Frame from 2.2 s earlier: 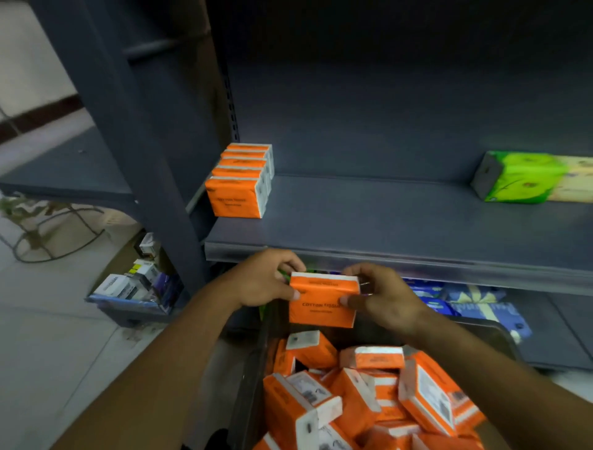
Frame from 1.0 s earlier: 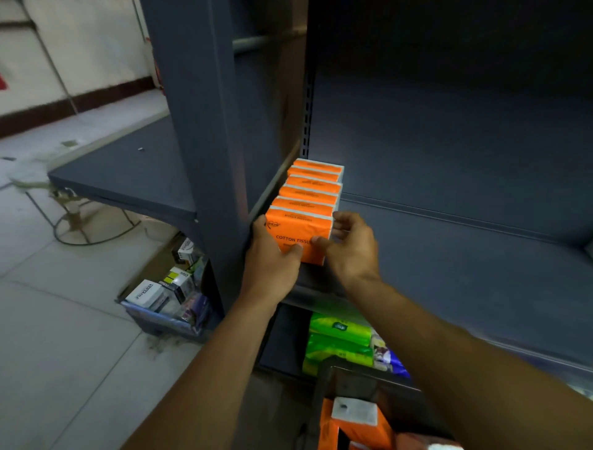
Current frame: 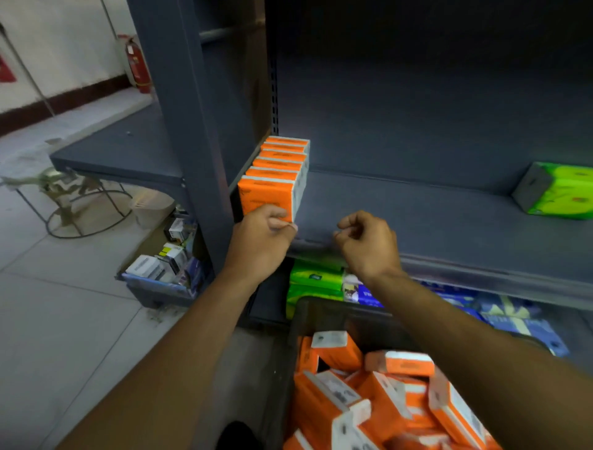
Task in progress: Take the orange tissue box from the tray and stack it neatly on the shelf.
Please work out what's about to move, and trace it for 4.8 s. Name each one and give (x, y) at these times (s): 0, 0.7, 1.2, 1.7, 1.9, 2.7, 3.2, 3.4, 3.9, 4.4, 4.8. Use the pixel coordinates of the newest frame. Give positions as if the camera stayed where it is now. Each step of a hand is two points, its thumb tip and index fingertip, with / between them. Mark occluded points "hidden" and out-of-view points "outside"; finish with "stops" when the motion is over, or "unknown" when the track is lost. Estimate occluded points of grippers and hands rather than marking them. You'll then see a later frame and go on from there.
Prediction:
orange tissue pack: (336, 350) (336, 350) (327, 353) (352, 296) (335, 258) (264, 198) (263, 207) stops
left hand: (294, 226)/(288, 214) (341, 332)/(340, 305) (337, 325)/(339, 300) (327, 300)/(326, 258) (311, 275)/(306, 250) (276, 216)/(261, 198) (270, 223)/(269, 215) (271, 222)/(269, 217) (324, 248)/(313, 230) (384, 350)/(382, 323) (387, 346)/(391, 321)
right hand: (339, 234)/(338, 230) (348, 355)/(346, 335) (334, 357)/(332, 336) (362, 304)/(368, 290) (347, 266)/(351, 254) (276, 209)/(291, 194) (276, 219)/(292, 204) (275, 221)/(297, 201) (332, 257)/(340, 244) (409, 358)/(403, 340) (390, 370)/(394, 340)

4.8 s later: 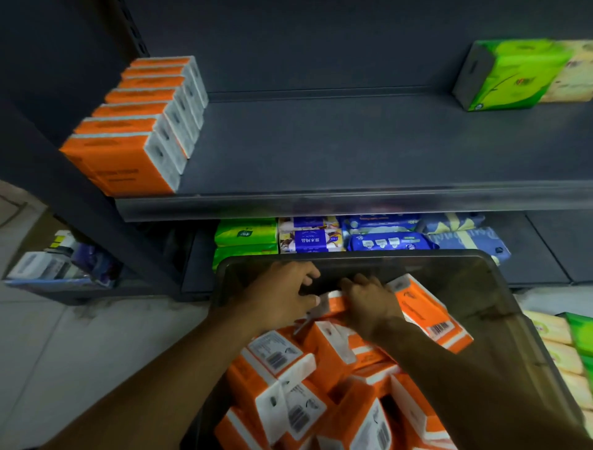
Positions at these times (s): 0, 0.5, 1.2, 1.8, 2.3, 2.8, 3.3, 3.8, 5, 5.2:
orange tissue pack: (334, 304) (343, 271) (257, 127) (239, 73) (225, 75) (224, 70) stops
orange tissue pack: (329, 353) (329, 353) (329, 353) (329, 353) (329, 353) (329, 353) (329, 353) (338, 340) (286, 175) (271, 146)
left hand: (317, 297)/(322, 268) (337, 287)/(334, 252) (233, 140)/(219, 112) (233, 81)/(224, 66) (237, 85)/(212, 71) (259, 107)/(262, 100) (334, 287)/(332, 265) (336, 358)/(334, 322) (246, 179)/(240, 162) (230, 146)/(223, 126)
right hand: (332, 316)/(335, 283) (346, 281)/(343, 255) (298, 135)/(301, 111) (263, 82)/(268, 67) (250, 84)/(256, 74) (294, 99)/(289, 98) (356, 266)/(355, 260) (338, 349)/(350, 319) (326, 188)/(325, 169) (306, 159)/(313, 138)

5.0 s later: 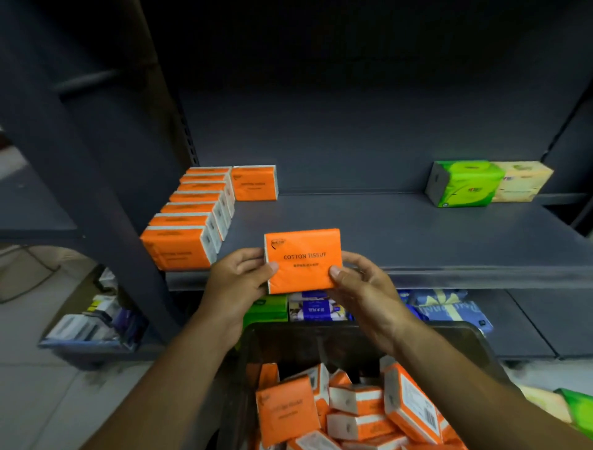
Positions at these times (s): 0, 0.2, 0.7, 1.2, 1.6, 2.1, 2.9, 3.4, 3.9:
orange tissue pack: (303, 261) (292, 240) (271, 200) (256, 189) (255, 191) (252, 186) stops
orange tissue pack: (412, 404) (412, 404) hidden hidden hidden hidden (411, 409) (410, 396) (373, 312)
left hand: (275, 264)/(271, 252) (265, 241)/(261, 228) (252, 207)/(244, 193) (260, 203)/(249, 189) (258, 203)/(247, 191) (269, 214)/(270, 212) (369, 359)/(365, 342) (391, 363)/(387, 340) (349, 302)/(338, 267)
right hand: (331, 271)/(330, 257) (317, 250)/(321, 234) (285, 202)/(289, 193) (272, 193)/(276, 184) (269, 196)/(278, 187) (303, 217)/(297, 217) (398, 401)/(392, 377) (396, 395)/(395, 365) (392, 306)/(386, 284)

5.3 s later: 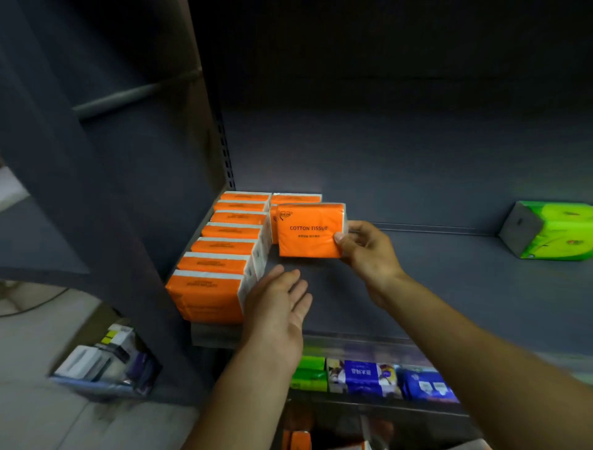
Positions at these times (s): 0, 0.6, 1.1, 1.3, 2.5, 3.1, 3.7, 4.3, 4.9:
orange tissue pack: (311, 230) (293, 235) (295, 230) stops
orange tissue pack: outside outside outside outside outside outside (406, 381) (329, 292) (301, 253)
left hand: (296, 277)/(289, 265) (301, 253)/(300, 247) (297, 257)/(298, 250) (320, 273)/(323, 264) outside/(447, 443) outside/(453, 413) (389, 399)/(394, 362) (305, 304)/(305, 273) (302, 285)/(287, 263)
right hand: (334, 236)/(335, 229) (318, 239)/(318, 235) (326, 250)/(338, 234) (353, 272)/(350, 265) outside outside/(477, 440) (427, 390)/(442, 321) (365, 309)/(366, 282) (321, 260)/(326, 246)

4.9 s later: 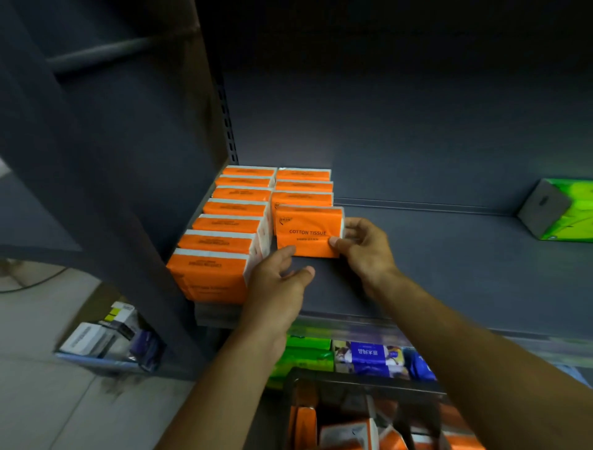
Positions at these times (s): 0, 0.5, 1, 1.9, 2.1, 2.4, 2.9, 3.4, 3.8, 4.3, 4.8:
orange tissue pack: (309, 232) (301, 230) (300, 221) stops
orange tissue pack: outside outside outside outside outside outside (362, 422) (352, 319) (315, 248) (301, 244) (295, 237)
left hand: (312, 267)/(296, 243) (305, 265)/(297, 242) (351, 288)/(342, 264) outside/(352, 435) outside/(345, 423) outside/(335, 408) outside/(356, 397) (327, 330)/(315, 277) (320, 287)/(309, 255) (311, 285)/(305, 258) (344, 313)/(330, 278)
right hand: (332, 240)/(337, 226) (322, 237)/(329, 223) (375, 276)/(377, 266) outside/(352, 446) outside/(329, 432) outside/(332, 440) (402, 439)/(381, 389) (388, 339)/(383, 299) (332, 257)/(342, 235) (317, 252)/(334, 230) (363, 284)/(362, 270)

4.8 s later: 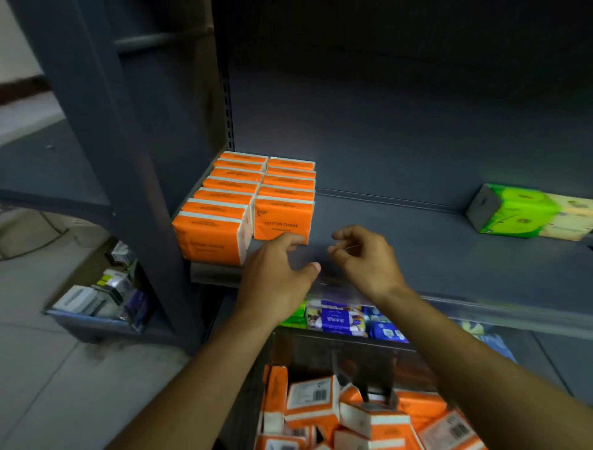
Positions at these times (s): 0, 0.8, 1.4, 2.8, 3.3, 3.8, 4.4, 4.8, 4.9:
orange tissue pack: (375, 419) (375, 419) (371, 405) (308, 232) (283, 234) (278, 236) stops
left hand: (316, 261)/(306, 236) (342, 421)/(338, 397) (347, 408)/(355, 365) (289, 264)/(272, 245) (291, 259)/(280, 243) (295, 263)/(283, 244) (352, 381)/(340, 341) (319, 417)/(325, 385) (315, 420)/(320, 383)
right hand: (333, 247)/(332, 236) (384, 432)/(377, 403) (385, 417)/(384, 389) (329, 244)/(334, 229) (303, 244)/(307, 229) (316, 251)/(326, 230) (377, 380)/(372, 375) (329, 420)/(321, 387) (328, 429)/(316, 387)

